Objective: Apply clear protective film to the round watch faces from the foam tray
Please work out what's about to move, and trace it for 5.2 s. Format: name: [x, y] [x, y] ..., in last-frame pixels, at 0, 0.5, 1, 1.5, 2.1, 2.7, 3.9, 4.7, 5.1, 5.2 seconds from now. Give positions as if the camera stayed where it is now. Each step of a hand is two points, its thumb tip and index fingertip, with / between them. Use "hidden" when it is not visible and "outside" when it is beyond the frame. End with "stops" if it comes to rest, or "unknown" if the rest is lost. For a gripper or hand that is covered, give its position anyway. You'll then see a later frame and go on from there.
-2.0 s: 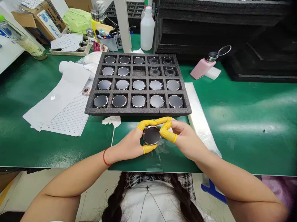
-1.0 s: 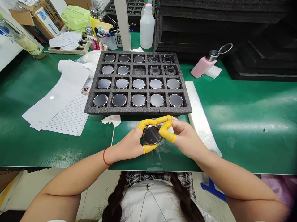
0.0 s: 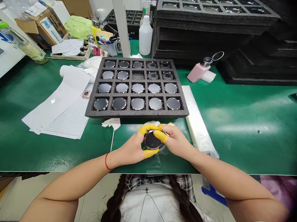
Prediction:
round watch face: [153, 140] [148, 133] [148, 132] [150, 131] [150, 131] [149, 131] [150, 134] [139, 72] [136, 76] [136, 76]
clear film backing strip: [154, 164] [152, 162] [153, 161] [153, 161] [152, 161] [153, 163] [153, 167] [140, 119] hidden hidden
left hand: [157, 150]/[159, 129] [155, 142]/[152, 124] [154, 141]/[149, 122] [154, 140]/[150, 122] [153, 140]/[149, 122] [153, 139]/[149, 120] [155, 142]/[155, 122] [133, 113]/[117, 93] [125, 108]/[107, 91] [120, 110]/[97, 91]
right hand: [152, 132]/[160, 140] [149, 138]/[149, 134] [151, 138]/[147, 135] [147, 139]/[147, 130] [148, 139]/[148, 130] [148, 138]/[149, 131] [151, 135]/[153, 135] [139, 71]/[137, 68] [135, 71]/[138, 61] [128, 87]/[129, 72]

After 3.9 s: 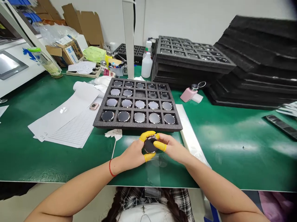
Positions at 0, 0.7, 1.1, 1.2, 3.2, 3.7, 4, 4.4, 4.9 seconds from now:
round watch face: [150, 145] [142, 92] [140, 94] stops
round watch face: [152, 94] [152, 94] [152, 94] [152, 94] [152, 94] [152, 94] [151, 95] [149, 97] [143, 147]
clear film backing strip: [153, 176] [142, 131] hidden hidden hidden hidden hidden hidden hidden
left hand: [154, 152]/[154, 134] [136, 125]/[124, 107] [131, 120]/[117, 105] [127, 121]/[111, 106] unknown
right hand: [152, 145]/[153, 146] [142, 91]/[141, 88] [139, 91]/[142, 84] [136, 104]/[136, 93] [118, 173]/[120, 178] [144, 142]/[144, 146] [144, 147]/[145, 149] [154, 132]/[148, 132] [152, 145]/[145, 135]

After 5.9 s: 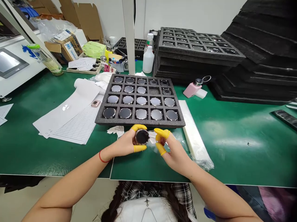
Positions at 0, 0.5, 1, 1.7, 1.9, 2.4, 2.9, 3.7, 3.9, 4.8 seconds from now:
round watch face: [142, 137] [142, 135] [144, 138] [144, 141] [144, 140] [145, 141] [141, 135] [135, 127] stops
small white wiping cloth: [152, 137] [152, 135] [143, 142] [148, 147] [154, 138] [149, 135] [145, 144] [153, 135] stops
left hand: [146, 148]/[146, 131] [147, 144]/[144, 128] [148, 148]/[146, 131] [150, 151]/[148, 133] [149, 150]/[147, 133] [148, 149]/[147, 133] [145, 143]/[142, 127] [145, 137]/[136, 121] [144, 135]/[136, 120] [144, 136]/[136, 118]
right hand: [157, 146]/[150, 138] [153, 137]/[151, 138] [151, 145]/[145, 144] [155, 150]/[149, 152] [160, 139]/[152, 141] [156, 139]/[151, 141] [151, 146]/[145, 148] [211, 164]/[212, 156] [216, 159]/[213, 158] [204, 160]/[202, 160]

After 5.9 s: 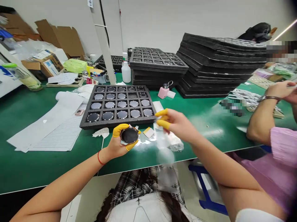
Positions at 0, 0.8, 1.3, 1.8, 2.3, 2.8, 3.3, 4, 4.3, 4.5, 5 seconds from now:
round watch face: [129, 136] [126, 125] [125, 123] [126, 124] [130, 128] [134, 134] stops
clear film backing strip: [165, 157] [143, 145] [140, 145] [143, 147] [137, 152] stops
clear round protective film: hidden hidden hidden hidden [138, 128] [134, 131] [134, 133] stops
left hand: [136, 141]/[128, 128] [132, 131]/[125, 119] [131, 127]/[125, 118] [132, 130]/[126, 119] [136, 134]/[132, 123] [139, 140]/[137, 127] stops
right hand: [158, 124]/[157, 119] [137, 119]/[134, 117] [137, 132]/[135, 121] [138, 130]/[139, 134] [144, 125]/[146, 128] [138, 128]/[141, 132] [139, 130]/[142, 132] stops

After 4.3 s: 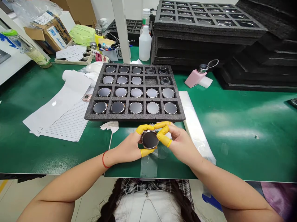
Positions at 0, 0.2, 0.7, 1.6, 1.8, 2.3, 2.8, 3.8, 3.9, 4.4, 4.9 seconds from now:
right hand: [158, 136]/[159, 139] [158, 137]/[160, 140] [157, 137]/[160, 140] [156, 136]/[160, 140] [157, 137]/[161, 140] [158, 137]/[160, 139] [158, 138]/[160, 140] [156, 135]/[156, 128] [151, 139]/[152, 130] [154, 128]/[159, 140] [145, 145]/[144, 138]

